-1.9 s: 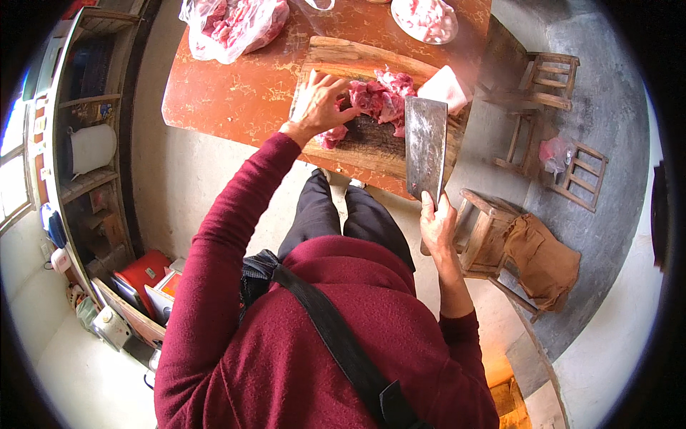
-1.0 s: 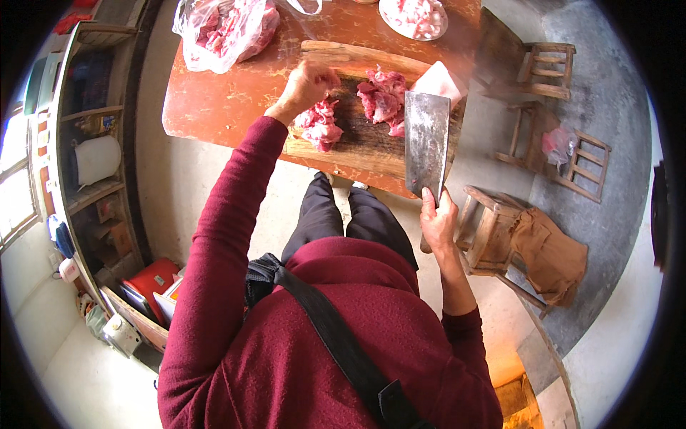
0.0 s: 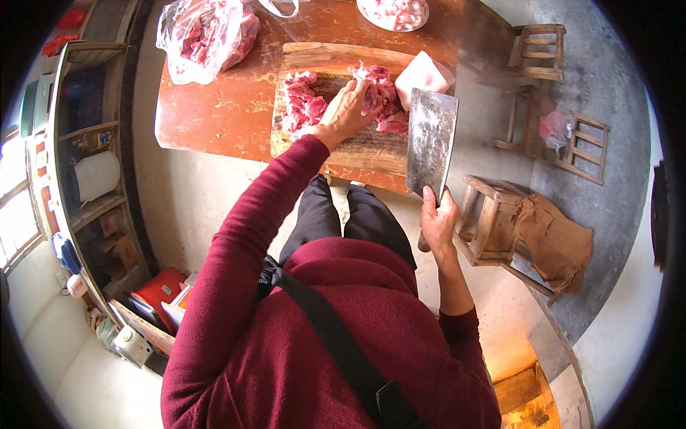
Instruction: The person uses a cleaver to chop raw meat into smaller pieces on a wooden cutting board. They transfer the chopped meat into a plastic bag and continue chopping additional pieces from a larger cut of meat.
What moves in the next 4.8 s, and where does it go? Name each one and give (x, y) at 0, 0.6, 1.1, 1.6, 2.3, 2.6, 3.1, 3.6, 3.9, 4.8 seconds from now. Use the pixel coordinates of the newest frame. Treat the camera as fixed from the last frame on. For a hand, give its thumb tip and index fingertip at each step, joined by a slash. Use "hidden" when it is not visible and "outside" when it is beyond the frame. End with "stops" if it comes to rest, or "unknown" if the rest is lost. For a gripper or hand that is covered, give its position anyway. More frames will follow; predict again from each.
steel meat cleaver: (431, 149) (442, 154) (449, 165) (449, 159) (448, 159) (450, 159) (450, 165) (448, 165) (448, 163) (447, 171)
rounded raw pork chunk: (374, 99) (366, 96) (344, 106) (344, 106) (344, 103) (339, 92) (353, 51) (373, 65) stops
ragged raw pork chunk: (374, 76) (374, 76) (374, 76) (374, 76) (374, 76) (374, 76) (374, 76) (373, 88) (375, 86) (381, 88)
left hand: (373, 113)/(371, 88) (360, 99)/(367, 77) (358, 73)/(358, 71) (349, 81)/(350, 76) (345, 103)/(346, 83) (341, 76)/(355, 76) (356, 52)/(357, 38) (370, 100)/(358, 74) (365, 93)/(354, 80) (379, 90)/(380, 84)
right hand: (427, 189)/(428, 191) (434, 192)/(434, 196) (438, 202)/(437, 205) (439, 197)/(437, 199) (439, 198)/(438, 202) (440, 197)/(439, 201) (440, 202)/(439, 207) (438, 201)/(436, 206) (438, 202)/(436, 207) (436, 208)/(437, 209)

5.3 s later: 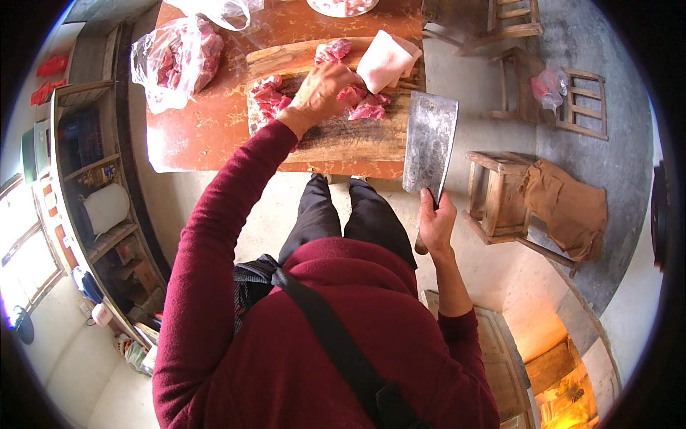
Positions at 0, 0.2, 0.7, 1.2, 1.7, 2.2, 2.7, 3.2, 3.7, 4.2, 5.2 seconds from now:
steel meat cleaver: (430, 150) (428, 152) (430, 151) (427, 152) (415, 146) (406, 141) (394, 139) (388, 141) (371, 141) (366, 133) (375, 132)
ragged raw pork chunk: (347, 90) (338, 83) (337, 77) stops
long raw pork piece: (368, 107) (368, 107) (369, 107) (357, 120) (350, 113) (336, 116) (332, 136) (327, 130) (312, 136) (310, 138) (284, 136)
left hand: (354, 94)/(360, 84) (341, 94)/(350, 86) (364, 113)/(369, 94) (356, 123)/(368, 113) (329, 97)/(360, 98) (335, 111)/(348, 107) (307, 117)/(333, 117) (328, 125)/(338, 122) (309, 131)/(318, 121) (277, 121)/(306, 110) (262, 97)/(255, 92)
right hand: (423, 192)/(425, 195) (423, 194)/(424, 196) (423, 192)/(424, 197) (422, 192)/(423, 200) (416, 187)/(418, 192) (410, 182)/(413, 186) (403, 177)/(406, 182) (400, 180)/(405, 184) (397, 174)/(406, 174) (401, 159)/(407, 155) (408, 155)/(414, 131)

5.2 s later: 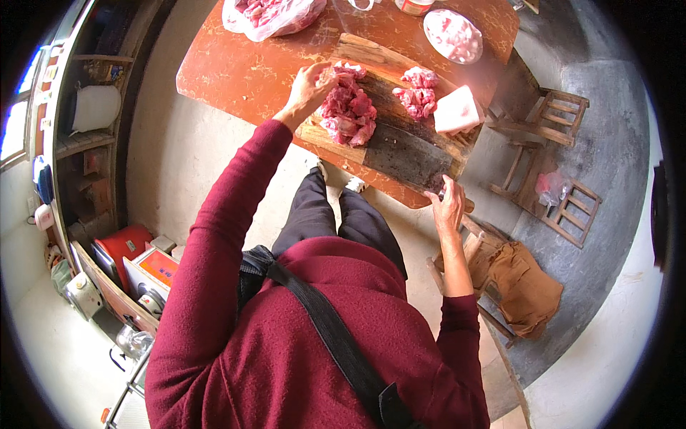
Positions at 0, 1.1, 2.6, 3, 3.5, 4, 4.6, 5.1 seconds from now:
small clear plastic bag: hidden hidden (140, 351) (140, 351) (140, 354) (144, 361) (149, 368) (232, 327)
left hand: (338, 78)/(330, 69) (306, 144)/(297, 118) (180, 213)/(175, 206) (176, 303)/(171, 301) (211, 347)/(212, 350) (202, 338)/(208, 342) (177, 338)/(190, 354) (198, 295)/(212, 315)
right hand: (428, 193)/(445, 176) (371, 165)/(373, 162) (146, 159)/(151, 159) (126, 289)/(132, 285) (129, 355)/(130, 354) (129, 376)/(129, 377) (151, 356)/(155, 358) (209, 306)/(214, 307)

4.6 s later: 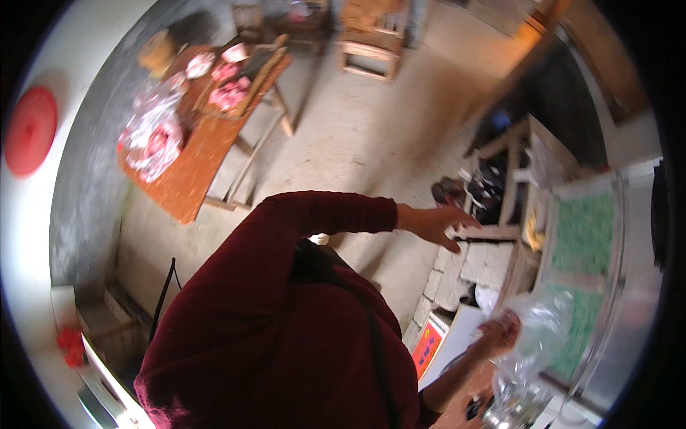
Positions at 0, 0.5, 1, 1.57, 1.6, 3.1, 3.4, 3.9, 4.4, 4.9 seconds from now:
small clear plastic bag: (533, 335) (373, 126) (316, 120) (313, 95) (313, 94) (291, 98) (285, 101) (281, 103) (261, 101) (205, 128)
pile of chopped pork pieces: (228, 94) (228, 94) (228, 94) (229, 107) (229, 107) (219, 101) (219, 103) (210, 102) (191, 92) (183, 129)
left hand: (454, 253)/(477, 228) (319, 142)/(326, 113) (263, 96)/(261, 82) (231, 96)/(231, 93) (230, 94)/(230, 92) (229, 103)/(220, 96) (220, 100)/(214, 96) (201, 100)/(205, 98) (185, 89)/(188, 88) (176, 125)/(177, 125)
right hand: (506, 321)/(509, 315) (333, 132)/(340, 133) (329, 87)/(324, 85) (319, 62)/(318, 63) (317, 61)/(318, 62) (291, 66)/(287, 68) (286, 66)/(282, 68) (281, 69)/(282, 72) (260, 74)/(261, 78) (200, 101)/(204, 108)

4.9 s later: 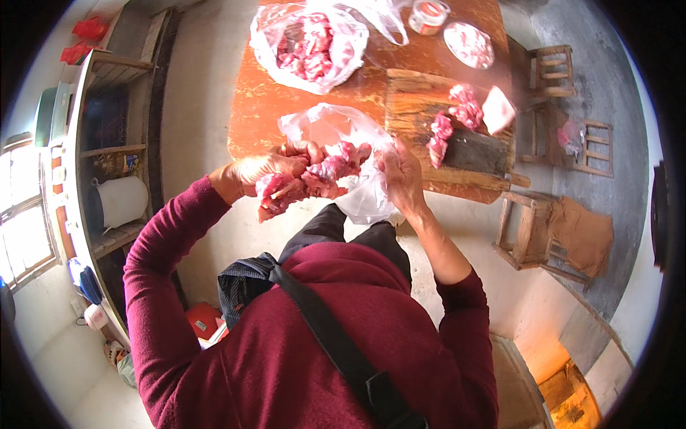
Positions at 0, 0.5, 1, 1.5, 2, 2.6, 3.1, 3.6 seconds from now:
small clear plastic bag: (348, 161) (323, 154) (328, 140) (325, 135) (324, 129) (323, 132) (346, 155) (329, 146)
pile of chopped pork pieces: (311, 177) (311, 140) (320, 129) (318, 129) (320, 111) (331, 131) (350, 155) (324, 145)
long raw pork piece: (439, 138) (439, 138) (439, 138) (439, 138) (439, 138) (435, 146) (351, 118) hidden
left hand: (311, 165)/(315, 162) (310, 124)/(321, 130) (304, 115)/(305, 105) (305, 110)/(293, 93) (414, 148)/(432, 124) (433, 155)/(434, 148) (353, 131)/(348, 124) (326, 113)/(325, 106)
right hand: (385, 149)/(378, 153) (348, 138)/(346, 138) (363, 144)/(364, 139) (344, 169)/(339, 145) (341, 204)/(338, 195) (345, 206)/(344, 195) (362, 199)/(362, 192) (351, 186)/(344, 178)

